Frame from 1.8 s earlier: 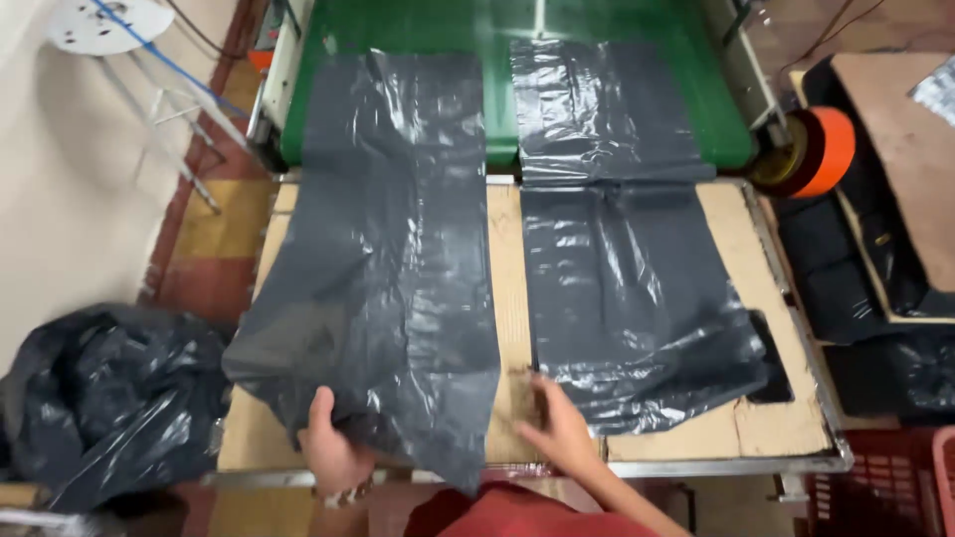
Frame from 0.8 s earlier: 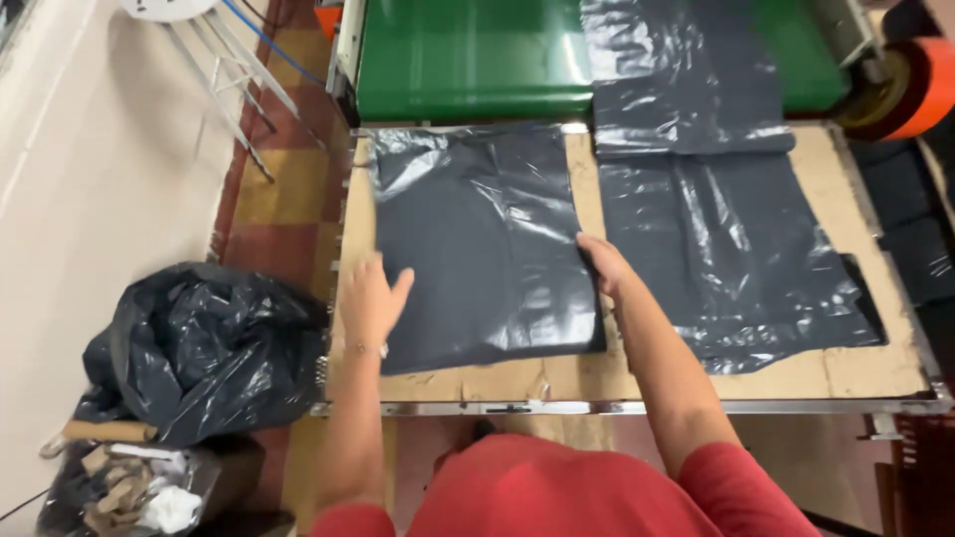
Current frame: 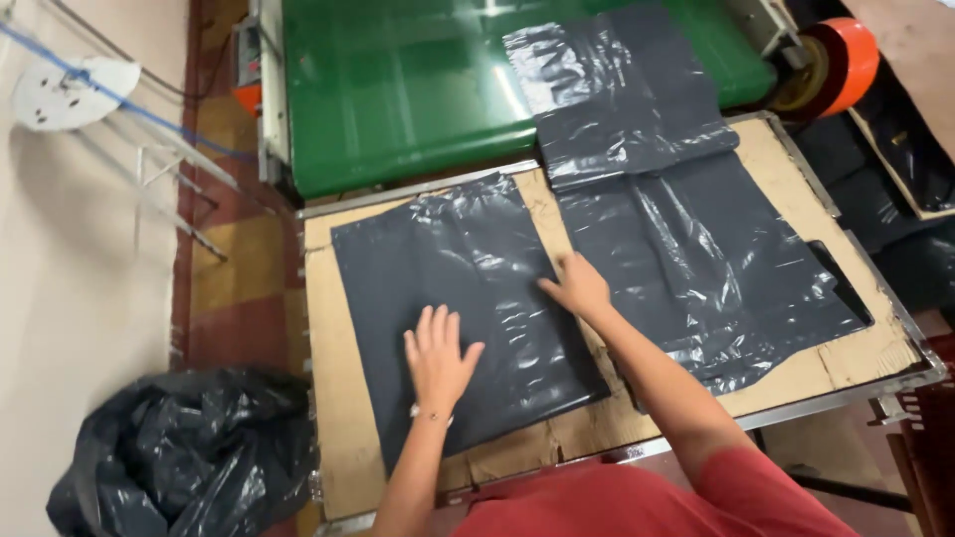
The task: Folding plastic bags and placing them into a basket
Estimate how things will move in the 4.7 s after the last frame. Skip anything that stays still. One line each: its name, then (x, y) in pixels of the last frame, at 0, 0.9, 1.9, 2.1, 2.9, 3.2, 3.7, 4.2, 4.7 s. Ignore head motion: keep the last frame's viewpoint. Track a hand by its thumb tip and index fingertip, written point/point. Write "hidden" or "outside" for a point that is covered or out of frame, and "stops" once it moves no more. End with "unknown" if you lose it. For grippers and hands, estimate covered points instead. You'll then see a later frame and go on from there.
black plastic bag: (460, 313) (459, 314) (479, 365) (480, 372) (497, 402) (496, 377) (453, 397) stops
black plastic bag: (671, 201) (671, 201) (671, 201) (671, 201) (671, 201) (671, 201) (671, 217) (683, 222) (690, 236)
left hand: (479, 346)/(454, 316) (500, 337)/(480, 303) (413, 349)/(375, 325) (474, 360)/(453, 328) (447, 391)/(460, 400) (433, 376)/(423, 376) (626, 379)/(624, 351) (679, 346)/(676, 349) (713, 331)/(714, 342)
right hand: (539, 282)/(560, 264) (490, 209)/(508, 197) (549, 338)/(533, 327) (460, 354)/(459, 319) (521, 466)/(523, 479) (548, 398)/(543, 414) (779, 284)/(793, 274) (778, 263)/(808, 253) (780, 262)/(812, 243)

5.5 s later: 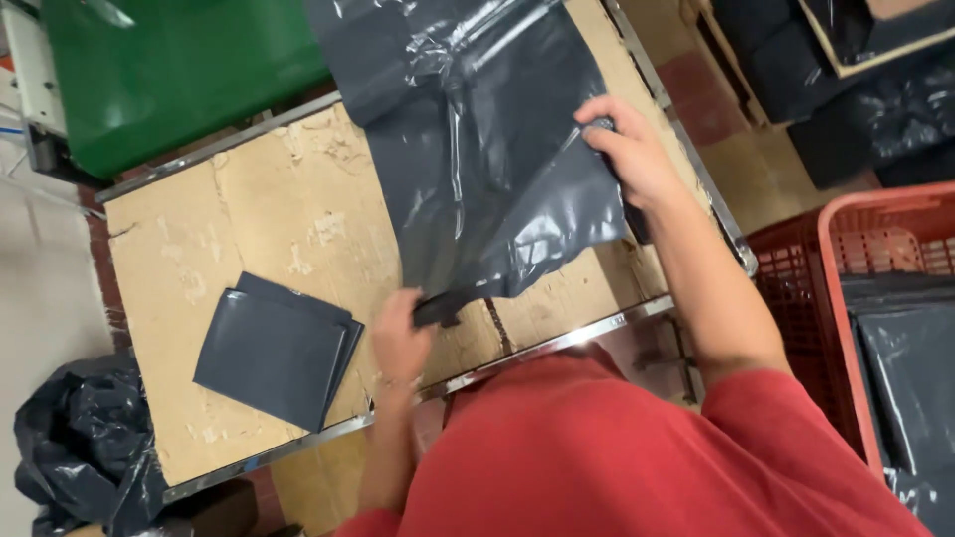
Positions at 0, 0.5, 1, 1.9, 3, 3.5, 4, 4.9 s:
black plastic bag: (477, 134) (482, 254) (458, 146) (451, 133) (470, 204) (469, 210) (515, 259) (456, 317)
right hand: (589, 138)/(581, 121) (698, 312)/(679, 304) (529, 60)/(537, 65) (496, 53)/(506, 27) (592, 204)/(577, 183) (563, 257)/(555, 239) (534, 348)/(520, 332) (545, 292)/(538, 268)

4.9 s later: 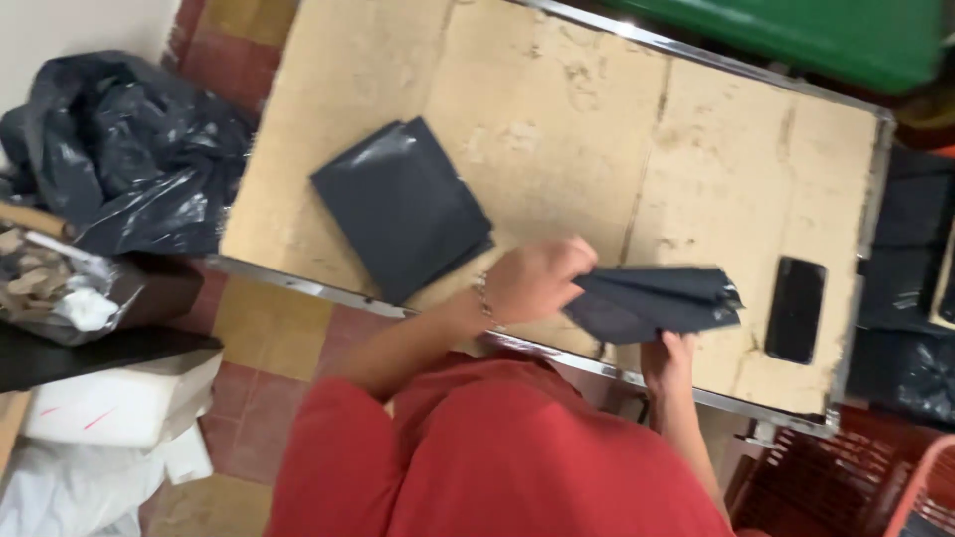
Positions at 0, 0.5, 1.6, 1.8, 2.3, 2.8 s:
black plastic bag: (403, 206) (373, 189) hidden hidden hidden hidden
black plastic bag: (649, 301) (453, 229) (418, 200) (418, 205) (586, 363) outside
left hand: (587, 289)/(590, 264) (354, 159)/(340, 145) (406, 167)/(392, 127) (408, 160)/(385, 124) (624, 331)/(643, 314) outside
right hand: (669, 323)/(673, 298) (480, 242)/(488, 234) (379, 279)/(381, 233) (357, 289)/(362, 249) (612, 361)/(627, 341) outside

